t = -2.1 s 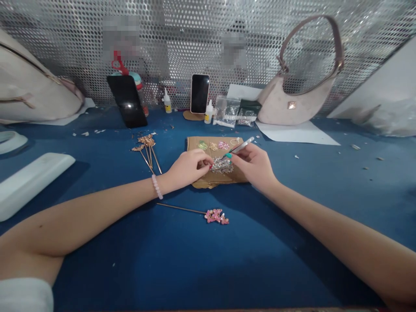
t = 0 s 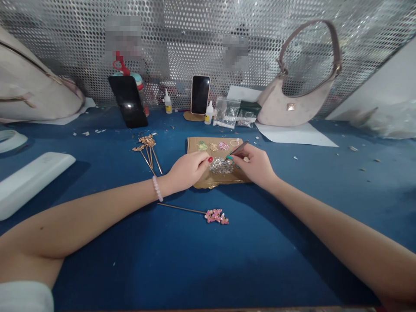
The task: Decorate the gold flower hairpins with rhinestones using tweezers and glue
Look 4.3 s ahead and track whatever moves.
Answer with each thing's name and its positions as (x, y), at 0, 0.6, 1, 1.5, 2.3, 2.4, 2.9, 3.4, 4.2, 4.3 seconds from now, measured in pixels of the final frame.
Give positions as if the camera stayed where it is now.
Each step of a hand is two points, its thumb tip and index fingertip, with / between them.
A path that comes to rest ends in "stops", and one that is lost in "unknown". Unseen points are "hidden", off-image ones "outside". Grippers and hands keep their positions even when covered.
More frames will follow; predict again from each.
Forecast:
left hand: (209, 159)/(201, 169) (211, 160)/(202, 170) (211, 161)/(203, 170) (211, 161)/(203, 170) (210, 162)/(215, 164) (210, 162)/(215, 164) (209, 165)/(212, 164) stops
right hand: (232, 156)/(230, 155) (232, 157)/(229, 156) (224, 157)/(221, 156) (225, 157)/(222, 156) (224, 155)/(225, 154) (224, 155)/(225, 153) (225, 154)/(226, 152) (223, 156)/(224, 153) stops

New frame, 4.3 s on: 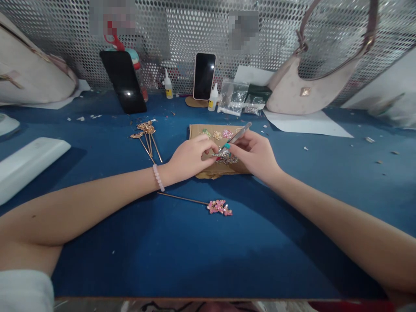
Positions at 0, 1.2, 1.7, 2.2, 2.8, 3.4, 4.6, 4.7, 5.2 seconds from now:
metal tweezers: (235, 139) (240, 139) (241, 140) (240, 140) (243, 139) (240, 143) (251, 143) (250, 144) (244, 144)
left hand: (213, 157)/(215, 155) (212, 157)/(217, 157) (218, 156)/(222, 161) (218, 157)/(215, 166) (219, 157)/(215, 164) (220, 156)/(219, 161) (206, 153)/(208, 162) stops
right hand: (226, 146)/(228, 143) (229, 145)/(233, 141) (230, 148)/(232, 141) (229, 148)/(231, 145) (236, 140)/(240, 145) (231, 145)/(236, 151) (242, 148)/(239, 150) (242, 148)/(239, 151) (233, 147)/(230, 150)

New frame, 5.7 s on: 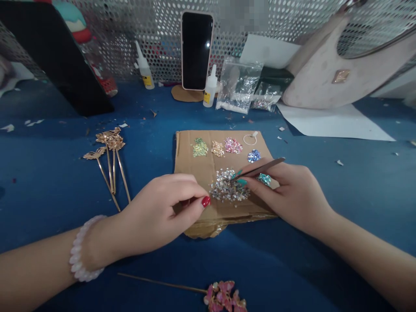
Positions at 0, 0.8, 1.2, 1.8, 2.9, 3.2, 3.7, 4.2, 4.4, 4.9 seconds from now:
metal tweezers: (258, 170) (257, 171) (257, 171) (257, 171) (257, 173) (259, 171) (262, 183) (274, 258) (258, 263) (250, 261)
left hand: (202, 197)/(203, 211) (202, 198)/(201, 212) (202, 198)/(201, 213) (201, 198)/(197, 214) (202, 198)/(203, 212) (203, 198)/(202, 212) (206, 204)/(206, 209) (193, 266)/(195, 257) (191, 278)/(191, 268) (194, 301)/(195, 281)
right hand: (245, 175)/(238, 178) (243, 176)/(238, 179) (244, 174)/(240, 178) (242, 176)/(238, 180) (241, 176)/(236, 182) (244, 175)/(239, 180) (250, 193)/(247, 190) (261, 269)/(254, 267) (244, 277)/(240, 275) (239, 274)/(239, 264)

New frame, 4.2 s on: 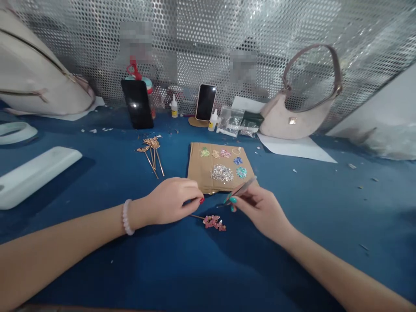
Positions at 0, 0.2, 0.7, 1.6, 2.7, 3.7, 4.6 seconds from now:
metal tweezers: (238, 192) (232, 197) (228, 197) (232, 196) (226, 204) stops
gold hairpin with pink flowers: (210, 221) (210, 221) (209, 221) (212, 222) (202, 231) (202, 233) (208, 229)
left hand: (200, 198)/(200, 202) (199, 204)/(198, 208) (199, 219)/(199, 215) (200, 225)/(201, 227) (187, 229)/(194, 231) (185, 231)/(173, 229) (192, 237)/(181, 236)
right hand: (232, 196)/(230, 200) (224, 203)/(223, 206) (222, 203)/(223, 202) (223, 201)/(229, 197) (216, 209)/(216, 207) (218, 208)/(219, 207) (218, 207)/(218, 203)

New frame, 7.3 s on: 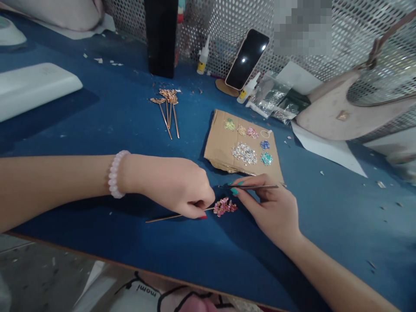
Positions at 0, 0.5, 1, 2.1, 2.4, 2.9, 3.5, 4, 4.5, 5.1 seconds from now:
metal tweezers: (250, 187) (252, 188) (251, 189) (260, 194) (261, 197) (257, 200) (253, 202) (256, 200) (253, 201) (252, 201)
gold hairpin with pink flowers: (220, 207) (220, 206) (220, 207) (216, 195) (216, 201) (216, 210) stops
left hand: (199, 213)/(190, 210) (200, 212)/(191, 209) (200, 212)/(189, 209) (195, 187)/(189, 191) (191, 178)/(187, 190) (199, 181)/(189, 193) stops
right hand: (235, 189)/(239, 187) (236, 189)/(240, 188) (235, 190)/(239, 189) (241, 196)/(248, 194) (241, 198)/(247, 197) (237, 202)/(242, 201) (235, 205)/(237, 204) stops

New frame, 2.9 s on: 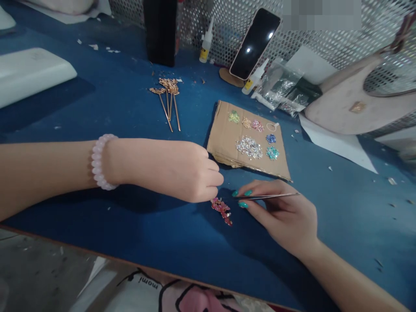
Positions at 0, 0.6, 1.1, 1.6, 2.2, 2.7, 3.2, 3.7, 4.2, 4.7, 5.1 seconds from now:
metal tweezers: (263, 197) (258, 199) (262, 197) (259, 198) (257, 198) (267, 192) (280, 173) (293, 153) (293, 148) (286, 146) (287, 146)
gold hairpin with pink flowers: (219, 206) (218, 207) (219, 207) (218, 207) (218, 208) (217, 208) (220, 204) (225, 199) stops
left hand: (201, 176)/(190, 188) (200, 177)/(190, 190) (200, 177)/(191, 190) (200, 177)/(190, 190) (200, 178)/(189, 188) (203, 177)/(191, 188) (208, 181)/(198, 186) (209, 186)/(207, 189) stops
right hand: (241, 198)/(247, 198) (239, 202)/(242, 201) (240, 200)/(243, 198) (239, 200)/(241, 200) (239, 202)/(241, 200) (244, 196)/(252, 195) (265, 175)/(275, 172) (283, 155)/(289, 154) (284, 150)/(285, 149) (281, 148)/(281, 148) (281, 148)/(281, 148)

